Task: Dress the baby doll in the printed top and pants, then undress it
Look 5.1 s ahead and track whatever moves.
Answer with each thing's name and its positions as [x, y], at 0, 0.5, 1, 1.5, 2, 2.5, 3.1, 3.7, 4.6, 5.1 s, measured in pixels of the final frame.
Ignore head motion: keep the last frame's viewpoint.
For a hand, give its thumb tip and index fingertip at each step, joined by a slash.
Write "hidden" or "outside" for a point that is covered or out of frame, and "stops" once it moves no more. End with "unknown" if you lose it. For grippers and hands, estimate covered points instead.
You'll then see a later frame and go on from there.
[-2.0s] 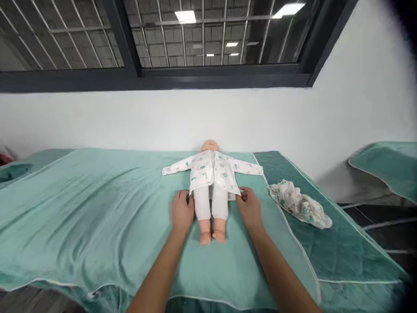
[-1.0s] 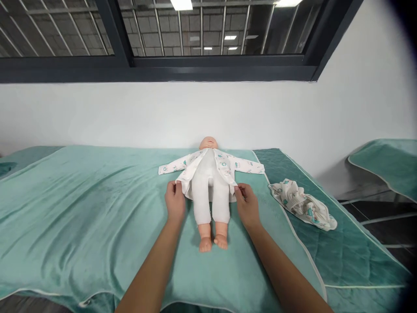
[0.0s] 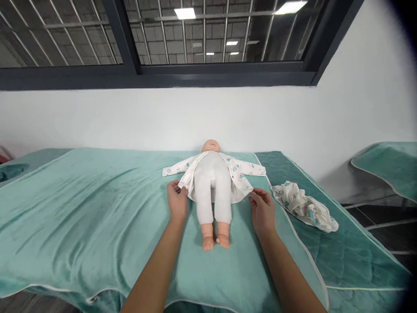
white printed baby top: [235, 169] [250, 202] stops
white printed baby pants: [304, 206] [307, 203] [309, 238] [192, 231] [191, 207] [215, 230] [192, 236] [212, 242] [188, 251] [201, 251]
left hand: [183, 187]/[178, 182] [179, 189]/[175, 182] [195, 211]/[198, 205] [188, 177]/[195, 171] [157, 162]/[160, 166] [208, 186]/[213, 177] [185, 170]/[191, 171] [207, 209]/[208, 196] [201, 197]/[215, 188] [194, 186]/[214, 183]
right hand: [253, 191]/[255, 190] [291, 212]/[278, 200] [277, 210]/[272, 204] [213, 170]/[208, 139] [228, 142]/[231, 128] [223, 133]/[239, 128] [207, 178]/[197, 169] [221, 148]/[229, 149] [198, 216]/[193, 208] [204, 219]/[196, 211]

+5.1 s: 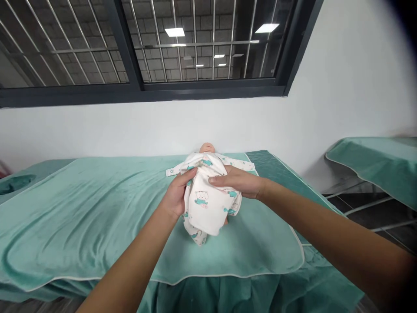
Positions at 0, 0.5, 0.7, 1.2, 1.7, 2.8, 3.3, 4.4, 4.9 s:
white printed baby pants: [208, 197] [214, 193] [215, 198] [215, 202] [218, 229] [218, 202] [215, 198] [209, 197] [210, 199]
baby doll: [207, 150] [207, 150] [207, 150] [207, 150] [207, 150] [215, 171] [213, 167] [209, 167] [209, 167]
left hand: [201, 167]/[213, 168] [205, 169]/[221, 173] [211, 165]/[225, 168] [228, 179]/[227, 181] [224, 211]/[227, 213] [224, 186]/[225, 179] [209, 179]/[208, 171] [206, 177]/[205, 172] [212, 183]/[208, 174]
right hand: [209, 183]/[202, 185] [222, 171]/[214, 169] [223, 176]/[213, 176] [225, 187]/[218, 184] [226, 211]/[223, 214] [234, 187]/[230, 181] [231, 184]/[231, 180] [212, 175]/[217, 177] [209, 176]/[212, 178]

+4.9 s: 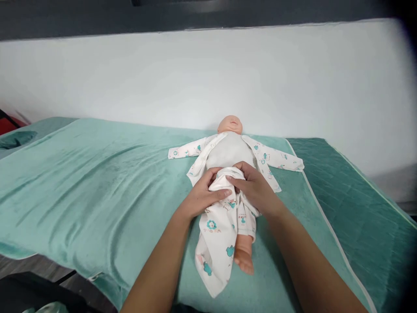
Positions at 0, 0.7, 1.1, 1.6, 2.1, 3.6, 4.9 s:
left hand: [231, 192]/[227, 171] [221, 184]/[215, 172] [218, 175]/[216, 172] [221, 179]/[218, 172] [209, 168]/[215, 170] [215, 171]/[214, 180] [235, 200]/[232, 183]
right hand: [227, 176]/[231, 178] [226, 195]/[224, 189] [222, 197]/[217, 181] [230, 188]/[230, 180] [228, 185]/[224, 175] [229, 197]/[229, 192] [234, 176]/[234, 174]

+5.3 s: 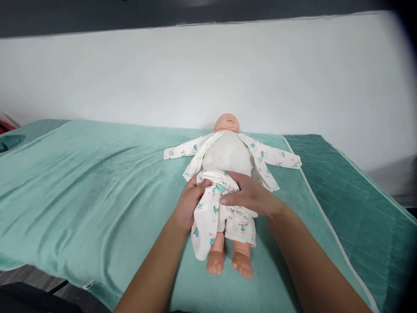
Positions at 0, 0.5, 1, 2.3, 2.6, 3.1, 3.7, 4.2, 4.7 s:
white printed baby pants: [220, 212] [226, 208] [226, 214] [234, 224] [235, 245] [244, 273] [232, 276] [227, 276] [218, 260]
baby doll: [227, 163] [227, 163] [227, 163] [227, 163] [227, 163] [227, 163] [235, 193] [234, 188] [230, 183]
left hand: [214, 181]/[214, 179] [221, 187]/[222, 185] [210, 180]/[213, 178] [222, 219]/[220, 218] [220, 248]/[217, 248] [219, 302]/[208, 281] [187, 287]/[185, 259] [200, 236]/[202, 237] [193, 208]/[199, 205]
right hand: [219, 201]/[211, 184] [230, 177]/[230, 176] [217, 198]/[211, 190] [223, 204]/[224, 198] [222, 220]/[220, 213] [227, 235]/[230, 233] [218, 249]/[230, 237] [213, 241]/[229, 235] [226, 229]/[231, 231]

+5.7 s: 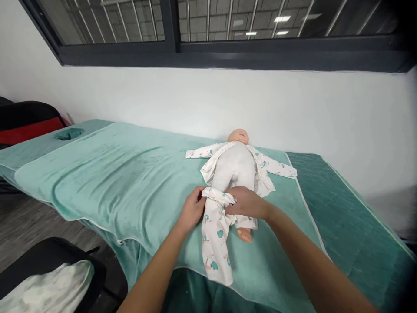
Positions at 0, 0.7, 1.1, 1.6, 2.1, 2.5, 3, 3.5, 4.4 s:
white printed baby pants: [219, 224] [226, 206] [222, 206] [222, 209] [222, 201] [221, 203] [224, 204] stops
left hand: [208, 195]/[211, 191] [212, 174]/[214, 172] [207, 176]/[206, 176] [211, 202]/[205, 213] [211, 185]/[208, 192] [208, 185]/[206, 194] [209, 185]/[208, 193] [211, 183]/[208, 187] [208, 204]/[209, 198]
right hand: [226, 210]/[231, 206] [233, 186]/[237, 186] [224, 195]/[223, 190] [229, 194]/[233, 196] [231, 187]/[233, 189] [221, 196]/[225, 191] [229, 191]/[233, 194] [230, 184]/[232, 188] [225, 194]/[233, 197]

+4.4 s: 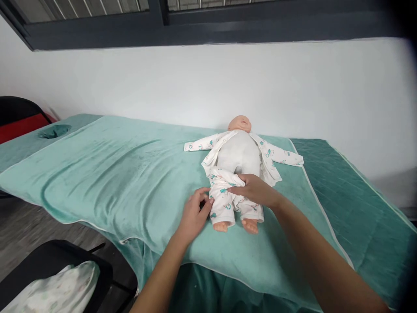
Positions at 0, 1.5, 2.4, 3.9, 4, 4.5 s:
white printed baby top: [267, 155] [265, 149] [274, 159] [257, 151] [258, 152] [268, 152]
left hand: [211, 199]/[211, 192] [208, 164]/[208, 158] [186, 149]/[186, 154] [205, 133]/[203, 137] [203, 135]/[201, 136] [220, 164]/[219, 165]
right hand: [229, 188]/[238, 191] [261, 168]/[260, 165] [294, 164]/[289, 170] [262, 141]/[258, 136] [263, 142]/[260, 137] [248, 171]/[250, 176]

